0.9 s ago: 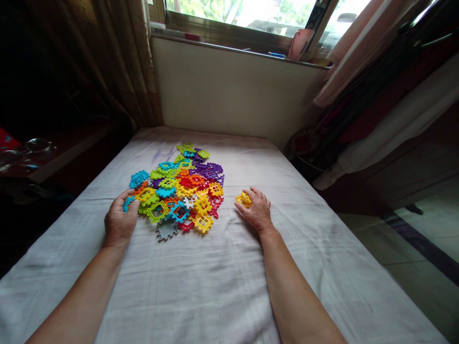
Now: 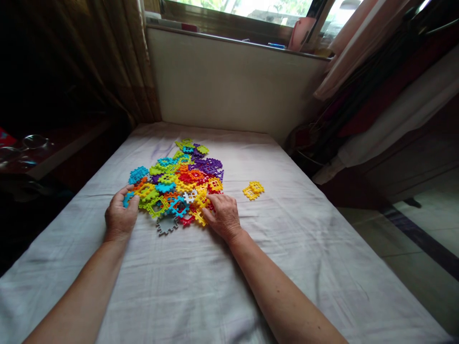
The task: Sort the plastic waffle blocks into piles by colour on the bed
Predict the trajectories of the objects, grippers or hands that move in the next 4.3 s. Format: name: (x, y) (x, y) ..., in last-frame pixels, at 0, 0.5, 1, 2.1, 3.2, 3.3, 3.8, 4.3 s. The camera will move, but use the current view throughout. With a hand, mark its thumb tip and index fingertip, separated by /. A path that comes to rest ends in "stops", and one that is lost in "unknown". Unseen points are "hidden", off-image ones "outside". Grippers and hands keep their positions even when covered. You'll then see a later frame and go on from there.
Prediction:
light blue waffle block: (128, 199) (129, 200) (128, 200) (128, 199) (129, 198) (129, 199) (127, 199) (111, 206)
yellow waffle block: (202, 216) (202, 215) (201, 218) (256, 191) hidden hidden hidden hidden
yellow waffle block: hidden hidden hidden (210, 210) (253, 191) (256, 191) stops
left hand: (135, 197)/(130, 188) (135, 198)/(131, 188) (136, 197)/(131, 188) (135, 197)/(131, 187) (136, 197)/(131, 188) (135, 197)/(131, 188) (136, 197)/(132, 188) (187, 222)/(191, 204)
right hand: (203, 209)/(205, 198) (205, 209)/(206, 200) (204, 209)/(203, 199) (256, 194)/(258, 189) (247, 198)/(254, 192) (255, 197)/(262, 192) (254, 198)/(260, 193) (220, 206)/(217, 197)

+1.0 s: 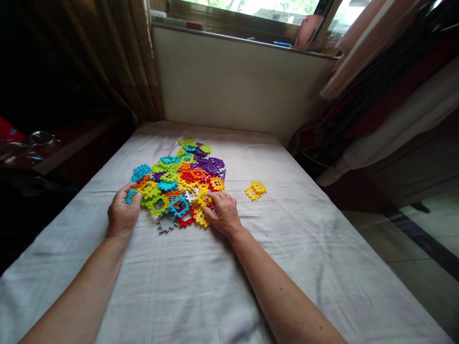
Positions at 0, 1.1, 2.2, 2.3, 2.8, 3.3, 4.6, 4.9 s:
light blue waffle block: (131, 196) (131, 196) (132, 195) (132, 196) (131, 196) (117, 200) stops
yellow waffle block: (202, 216) (258, 191) hidden hidden hidden hidden hidden hidden
yellow waffle block: hidden (211, 209) (255, 190) (259, 191) (260, 194) (259, 194) (259, 194) hidden
yellow waffle block: hidden hidden hidden hidden hidden (201, 191) (226, 193) (256, 191)
left hand: (139, 194)/(134, 185) (138, 194)/(134, 184) (139, 194)/(134, 185) (138, 194)/(134, 184) (138, 194)/(135, 185) (189, 220)/(193, 202) (182, 215)/(181, 217) (183, 218)/(190, 209)
right hand: (205, 207)/(205, 197) (258, 193)/(260, 188) (249, 197)/(256, 192) (257, 196)/(265, 192) (256, 198)/(263, 193) (222, 205)/(219, 195) (234, 202)/(231, 201) (257, 199)/(255, 198)

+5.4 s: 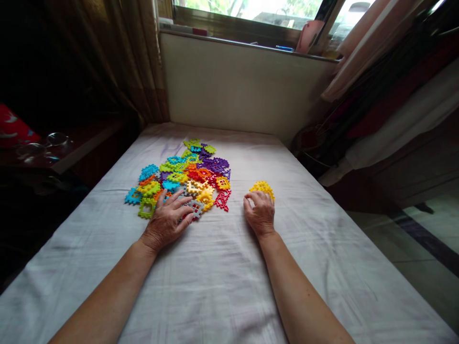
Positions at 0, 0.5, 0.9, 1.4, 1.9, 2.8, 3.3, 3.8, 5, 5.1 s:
yellow waffle block: (205, 199) (206, 198) (216, 199) (265, 192) (269, 196) (278, 196) stops
yellow waffle block: hidden hidden hidden (205, 207) (205, 207) (200, 205) (200, 205) (208, 212) (266, 192) (266, 192)
right hand: (247, 199)/(244, 199) (210, 210)/(205, 206) (220, 207)/(218, 206) (261, 195)/(262, 194) (263, 196)/(263, 195) (202, 212)/(208, 208) (200, 212)/(208, 208) (210, 221)/(215, 215) (236, 201)/(234, 197) (221, 206)/(220, 199)

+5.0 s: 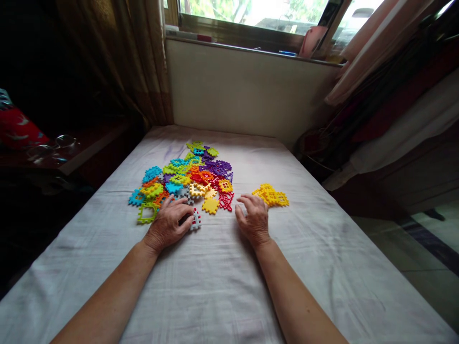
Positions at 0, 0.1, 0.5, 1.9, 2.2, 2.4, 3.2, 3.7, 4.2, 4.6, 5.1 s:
solid yellow waffle block: (210, 204) (210, 204) (207, 205) (268, 192) (277, 194) stops
yellow window waffle block: (225, 185) (225, 185) (225, 185) (225, 185) (225, 185) (225, 184) (233, 184) (267, 187) (262, 186) (257, 184) (257, 184)
right hand: (239, 204)/(237, 200) (223, 208)/(223, 202) (206, 214)/(207, 204) (261, 193)/(262, 187) (224, 191)/(229, 185) (223, 191)/(227, 187) (233, 188)/(237, 184) (266, 189)/(271, 186) (243, 186)/(243, 181) (207, 200)/(204, 187) (203, 201)/(203, 196)

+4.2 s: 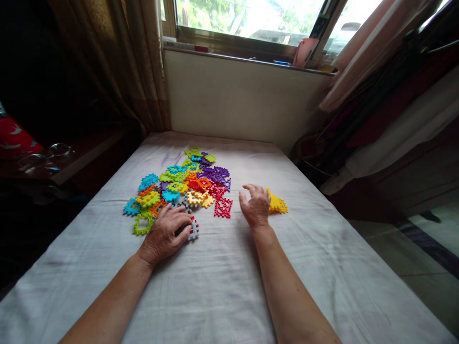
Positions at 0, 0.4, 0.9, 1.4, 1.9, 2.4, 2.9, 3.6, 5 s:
yellow frame waffle block: (194, 198) (194, 198) (197, 199) (203, 202) (270, 189) (268, 193) (268, 193) hidden hidden
yellow waffle block: hidden hidden hidden hidden (200, 200) (200, 200) (199, 204) (240, 192) (257, 194)
right hand: (241, 193)/(242, 188) (205, 208)/(202, 194) (201, 210)/(201, 204) (210, 205)/(208, 201) (276, 191)/(275, 189) (243, 190)/(240, 187) (200, 212)/(201, 208) (235, 196)/(238, 192) (204, 209)/(210, 205)

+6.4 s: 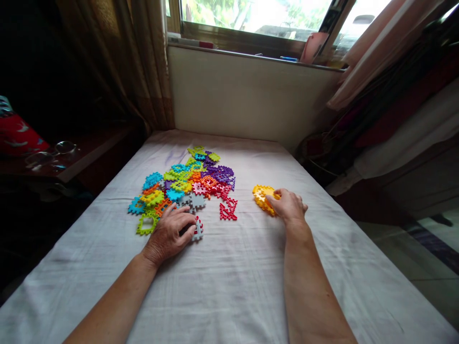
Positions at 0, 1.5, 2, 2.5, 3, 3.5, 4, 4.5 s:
yellow waffle block: hidden (204, 185) (243, 179) (272, 197) hidden hidden hidden hidden
pile of yellow waffle blocks: hidden (274, 201) (274, 201) (274, 201) (267, 187) (269, 165) (265, 161) (254, 156)
left hand: (193, 227)/(196, 226) (183, 214)/(187, 215) (185, 216)/(187, 217) (185, 216)/(187, 217) (185, 217)/(188, 217) (184, 216)/(188, 216) (178, 213)/(183, 213) (140, 206)/(138, 197)
right hand: (269, 195)/(272, 194) (203, 190)/(203, 181) (240, 183)/(239, 180) (264, 201)/(276, 189) (254, 188)/(264, 180) (259, 165)/(269, 161) (256, 160)/(264, 153) (187, 152)/(193, 148)

